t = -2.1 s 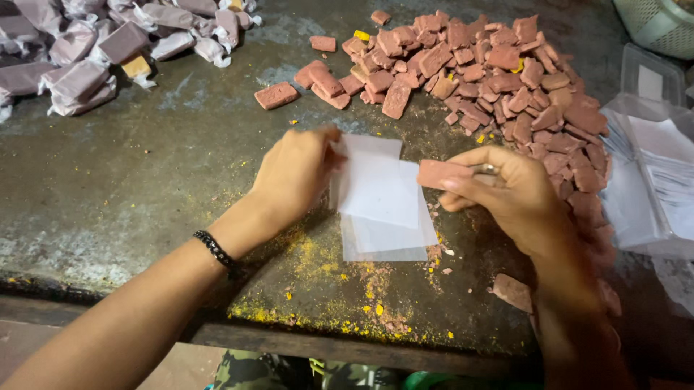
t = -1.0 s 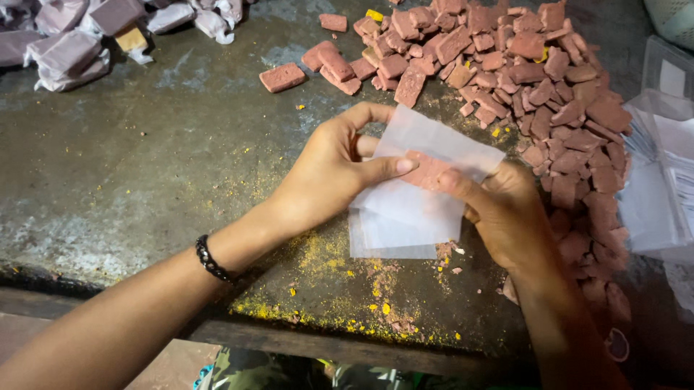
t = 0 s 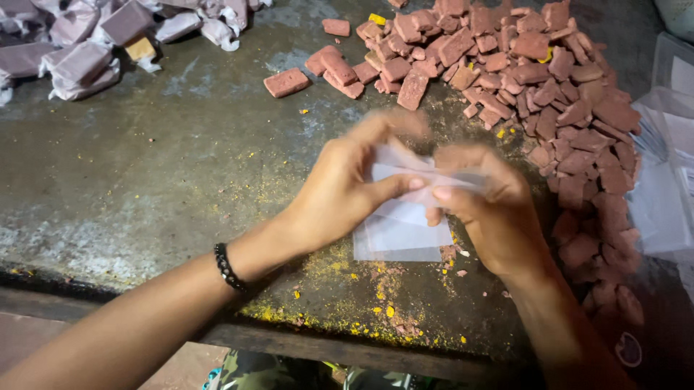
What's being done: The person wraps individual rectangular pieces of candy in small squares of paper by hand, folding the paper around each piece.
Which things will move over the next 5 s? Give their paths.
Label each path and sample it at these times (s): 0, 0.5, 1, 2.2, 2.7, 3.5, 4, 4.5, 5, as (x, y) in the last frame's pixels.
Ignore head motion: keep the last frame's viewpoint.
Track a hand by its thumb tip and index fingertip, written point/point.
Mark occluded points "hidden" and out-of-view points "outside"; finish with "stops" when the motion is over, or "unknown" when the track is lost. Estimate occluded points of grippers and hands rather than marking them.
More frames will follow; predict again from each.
pink rectangular candy: (429, 186) (444, 171) (447, 203) hidden hidden hidden hidden hidden hidden
translucent paper square: (425, 180) (439, 171) (447, 203) hidden hidden hidden hidden hidden hidden
pink rectangular candy: hidden hidden hidden (493, 162) (421, 164) (423, 167) (420, 174) (440, 176) (430, 170)
translucent paper square: hidden hidden (404, 184) (384, 164) (407, 149) (422, 168) (422, 170) (448, 172) (427, 166)
left hand: (418, 182)/(424, 132) (421, 195)/(434, 151) (435, 234)/(421, 228) (354, 157)/(353, 163) (388, 155)/(395, 158) (401, 160)/(398, 168) (405, 168)/(404, 123) (398, 194)/(451, 142) (412, 170)/(395, 165)
right hand: (439, 194)/(441, 162) (472, 163)/(473, 161) (459, 181)/(466, 177) (499, 137)/(495, 130) (441, 173)/(439, 162) (430, 164)/(429, 193) (420, 177)/(434, 173) (458, 172)/(426, 163) (440, 168)/(453, 177)

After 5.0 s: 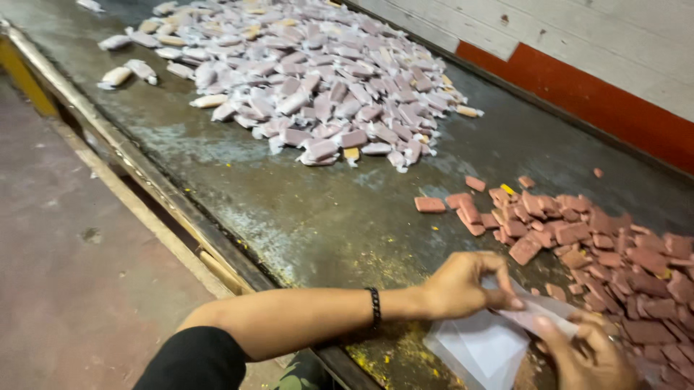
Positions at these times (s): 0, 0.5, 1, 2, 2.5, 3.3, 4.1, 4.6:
pink rectangular candy: (534, 317) (518, 334) (542, 318) hidden hidden hidden hidden hidden
translucent paper square: (534, 312) (520, 333) (547, 319) hidden hidden hidden hidden hidden
pink rectangular candy: hidden hidden hidden hidden (626, 337) (524, 334) (557, 331) (537, 317)
translucent paper square: hidden hidden hidden (498, 329) (492, 325) (510, 272) (509, 259) (534, 312)
left hand: (522, 307)/(507, 297) (523, 319)/(525, 320) (534, 318)/(546, 295) (492, 282)/(482, 265) (472, 302)/(463, 288) (484, 254)/(487, 246) (492, 254)/(479, 255) (537, 308)/(533, 297)
right hand: (540, 322)/(550, 336) (534, 337)/(526, 336) (563, 325)/(561, 324) (642, 371)/(649, 378) (639, 349)/(655, 353) (536, 343)/(541, 338) (582, 345)/(585, 347) (556, 334)/(564, 326)

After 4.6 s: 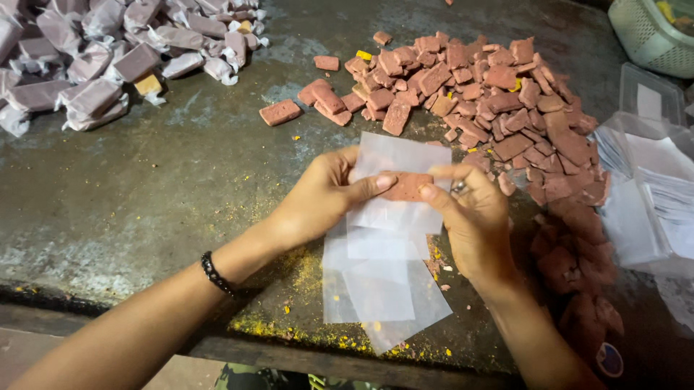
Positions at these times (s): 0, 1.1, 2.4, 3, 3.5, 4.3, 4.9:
translucent paper square: (399, 184) (398, 187) (415, 197) (395, 175) (412, 185) hidden hidden
translucent paper square: (385, 233) (385, 233) (385, 233) (385, 233) (385, 233) (385, 233) (382, 205)
left hand: (398, 180)/(395, 169) (399, 190)/(384, 193) (394, 196)/(400, 189) (386, 174)/(390, 158) (388, 178)/(381, 201) (235, 38)/(253, 3) (367, 176)/(339, 185)
right hand: (428, 194)/(435, 180) (418, 196)/(411, 182) (435, 203)/(440, 187) (432, 187)/(424, 183) (443, 184)/(446, 192) (434, 210)/(438, 224) (486, 222)/(501, 207)

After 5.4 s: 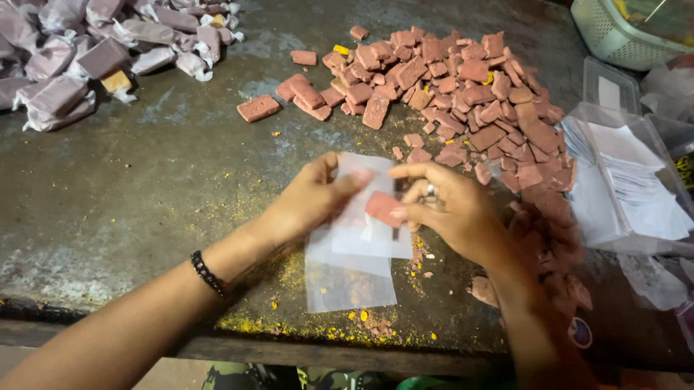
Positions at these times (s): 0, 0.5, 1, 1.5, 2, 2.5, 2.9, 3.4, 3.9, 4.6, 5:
short pink candy: (385, 209) (379, 204) (409, 180) (391, 190) (391, 189) (390, 186) (389, 189) (399, 181) (388, 178) (395, 181) (402, 183)
translucent paper square: (363, 197) (360, 190) (374, 181) (384, 192) (388, 190) (387, 189) (390, 190) (401, 183) (380, 173) (388, 182) (402, 183)
left hand: (373, 176)/(367, 172) (385, 190)/(374, 178) (351, 163)/(358, 177) (387, 187)/(390, 171) (389, 189)/(391, 180) (386, 186)/(382, 183) (381, 183)/(379, 183) (359, 168)/(369, 126) (379, 175)/(351, 180) (378, 189)/(380, 176) (388, 183)/(389, 187)
right hand: (398, 211)/(394, 170) (393, 209)/(389, 208) (429, 187)/(423, 179) (423, 187)/(409, 183) (411, 195)/(409, 188) (401, 190)/(408, 183) (396, 189)/(393, 176) (402, 183)/(398, 173) (404, 216)/(423, 155) (422, 183)/(429, 176) (431, 171)/(433, 169)

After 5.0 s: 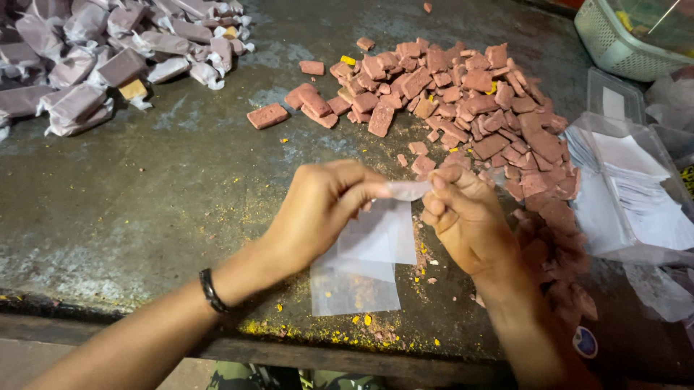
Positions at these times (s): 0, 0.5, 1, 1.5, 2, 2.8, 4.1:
tan-pink rectangular candy: (489, 298) (489, 298) (489, 298) (489, 298) (489, 298) (497, 303) (375, 189)
translucent paper square: (377, 233) (377, 233) (378, 214) (356, 178) (353, 162) (352, 166) (365, 174)
translucent paper square: (355, 280) (355, 280) (356, 255) (358, 242) stops
small broken pink candy piece: hidden hidden (442, 190) (452, 242) (452, 242) (452, 242) hidden
left hand: (392, 190)/(393, 194) (321, 116)/(345, 93) (337, 238)/(338, 222) (331, 174)/(326, 161) (342, 165)/(337, 116) (323, 145)/(308, 97) (374, 182)/(365, 145)
right hand: (434, 180)/(437, 178) (456, 157)/(445, 163) (439, 197)/(440, 171) (497, 175)/(493, 166) (478, 183)/(450, 170) (500, 312)/(499, 289) (390, 192)/(406, 147)

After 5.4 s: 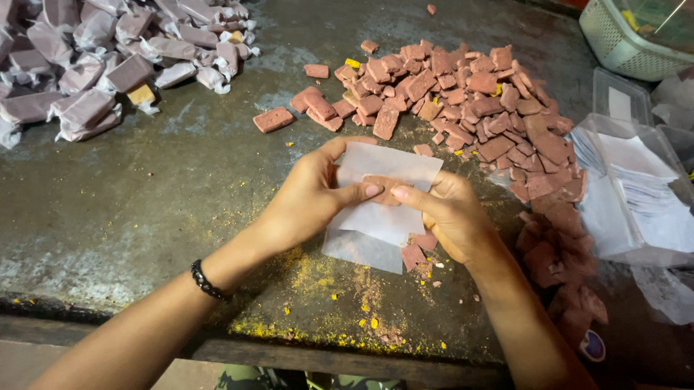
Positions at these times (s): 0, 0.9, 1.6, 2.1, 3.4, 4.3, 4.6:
tan-pink rectangular candy: (386, 191) (391, 187) (381, 179) (380, 189) (404, 181) hidden hidden
translucent paper square: (384, 190) (387, 185) (380, 177) (382, 185) (406, 182) hidden hidden
translucent paper square: (374, 225) (374, 225) (374, 225) (374, 225) (374, 225) (374, 225) (378, 211)
left hand: (381, 189)/(381, 141) (386, 188)/(382, 134) (378, 178)/(357, 181) (380, 187)/(381, 179) (382, 181)/(378, 211) (234, 54)/(256, 30) (369, 211)/(331, 172)
right hand: (390, 189)/(386, 178) (393, 184)/(392, 173) (409, 190)/(424, 154) (387, 194)/(410, 137) (438, 162)/(442, 170) (473, 148)/(480, 153) (540, 205)/(535, 197)

